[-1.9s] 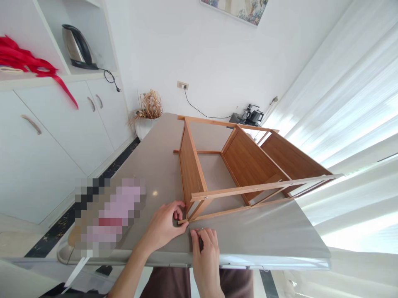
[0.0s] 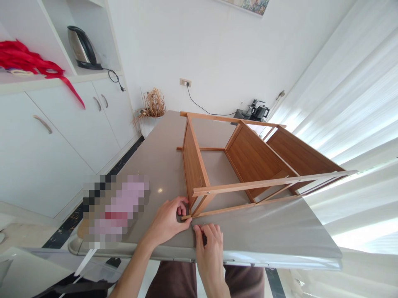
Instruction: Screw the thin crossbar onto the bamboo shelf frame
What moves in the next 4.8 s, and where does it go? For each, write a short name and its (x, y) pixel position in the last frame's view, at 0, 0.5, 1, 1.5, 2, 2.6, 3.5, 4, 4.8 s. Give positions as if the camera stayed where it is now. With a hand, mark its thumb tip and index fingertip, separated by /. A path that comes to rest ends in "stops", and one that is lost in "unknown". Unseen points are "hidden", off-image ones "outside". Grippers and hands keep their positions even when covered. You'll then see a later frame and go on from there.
right hand: (199, 227)/(198, 239) (198, 227)/(195, 236) (197, 226)/(195, 238) (195, 230)/(193, 238) (196, 232)/(191, 235) (195, 232)/(189, 234) (201, 227)/(202, 221) (205, 227)/(200, 226) (203, 227)/(199, 229)

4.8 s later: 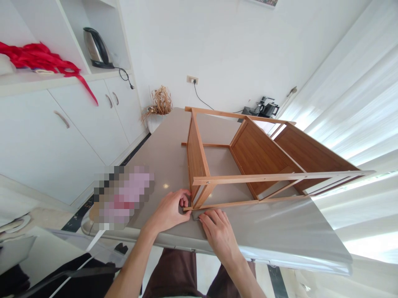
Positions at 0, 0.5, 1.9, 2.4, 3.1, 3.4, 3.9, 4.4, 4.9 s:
bamboo shelf frame: (256, 160) (258, 160) (267, 161) (269, 162) stops
small metal hex key: (196, 219) (196, 219) (200, 223) (200, 226) (205, 222) stops
left hand: (187, 211)/(191, 199) (190, 211)/(190, 194) (212, 197)/(199, 188) (215, 200)/(200, 192) (219, 202)/(202, 193) stops
right hand: (204, 219)/(200, 220) (205, 219)/(200, 221) (203, 236)/(194, 228) (202, 233)/(197, 225) (209, 229)/(207, 224) (210, 234)/(208, 227) (207, 234)/(201, 229) (208, 228)/(205, 223) (209, 231)/(206, 229)

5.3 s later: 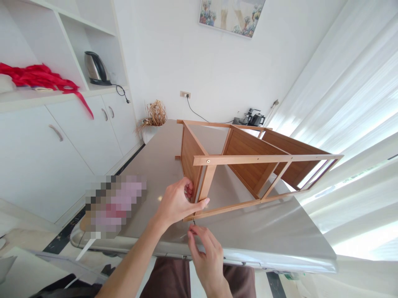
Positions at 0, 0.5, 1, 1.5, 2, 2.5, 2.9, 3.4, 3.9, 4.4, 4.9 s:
small metal hex key: (194, 224) (195, 222) (198, 221) (196, 225) (187, 229) (195, 222) (194, 224) (195, 226) (196, 225) (197, 222) (197, 223)
right hand: (193, 236)/(189, 230) (197, 226)/(195, 223) (199, 230)/(194, 226) (197, 230)/(196, 225) (190, 234)/(188, 229) (199, 228)/(201, 221) (196, 230)/(193, 239) (192, 235)/(192, 232) (198, 238)/(195, 229) (204, 232)/(197, 224) (205, 232)/(197, 225)

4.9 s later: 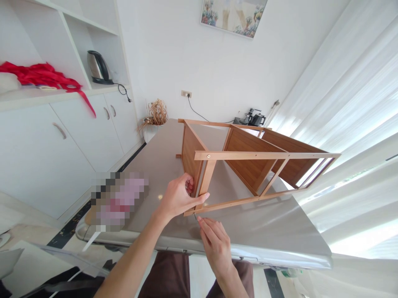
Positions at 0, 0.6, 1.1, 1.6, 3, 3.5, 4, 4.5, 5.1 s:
small metal hex key: (197, 218) (197, 219) (197, 218) (197, 217) (200, 218) (199, 222) (207, 228) (200, 224) (199, 220)
left hand: (206, 195)/(193, 189) (206, 195)/(193, 189) (206, 195)/(193, 190) (207, 194)/(193, 190) (209, 200)/(194, 194) stops
right hand: (204, 227)/(197, 220) (205, 228)/(198, 219) (207, 226)/(198, 219) (208, 226)/(198, 217) (200, 219)/(200, 223) (204, 227)/(203, 216) (209, 230)/(206, 225) (203, 230)/(200, 227) (202, 228)/(197, 230)

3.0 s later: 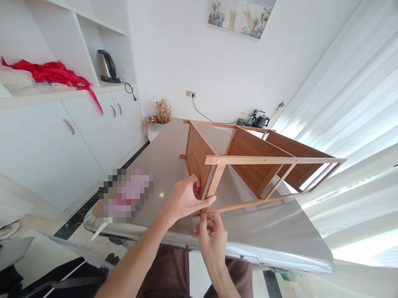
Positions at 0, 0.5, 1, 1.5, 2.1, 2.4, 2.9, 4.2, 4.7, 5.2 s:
small metal hex key: (203, 215) (202, 218) (210, 225) (203, 221) (202, 216) (201, 217) (201, 220) (201, 220) (194, 230) (193, 236)
small metal screw: hidden (200, 214) (201, 212) (201, 212) (201, 212) (202, 211) (202, 214) (202, 216) (181, 197) (181, 197)
left hand: (213, 198)/(198, 192) (213, 200)/(199, 193) (212, 198)/(199, 191) (214, 197)/(199, 190) (213, 197)/(200, 191) (213, 197)/(199, 191) (213, 197)/(199, 191) (215, 201)/(200, 194) (213, 201)/(200, 196) (201, 201)/(191, 195)
right hand: (203, 216)/(202, 220) (206, 223)/(206, 213) (212, 227)/(209, 221) (205, 227)/(203, 223) (205, 224)/(200, 226) (201, 218)/(200, 221) (200, 224)/(202, 223) (203, 222)/(202, 229) (203, 219)/(201, 228) (198, 226)/(197, 232)

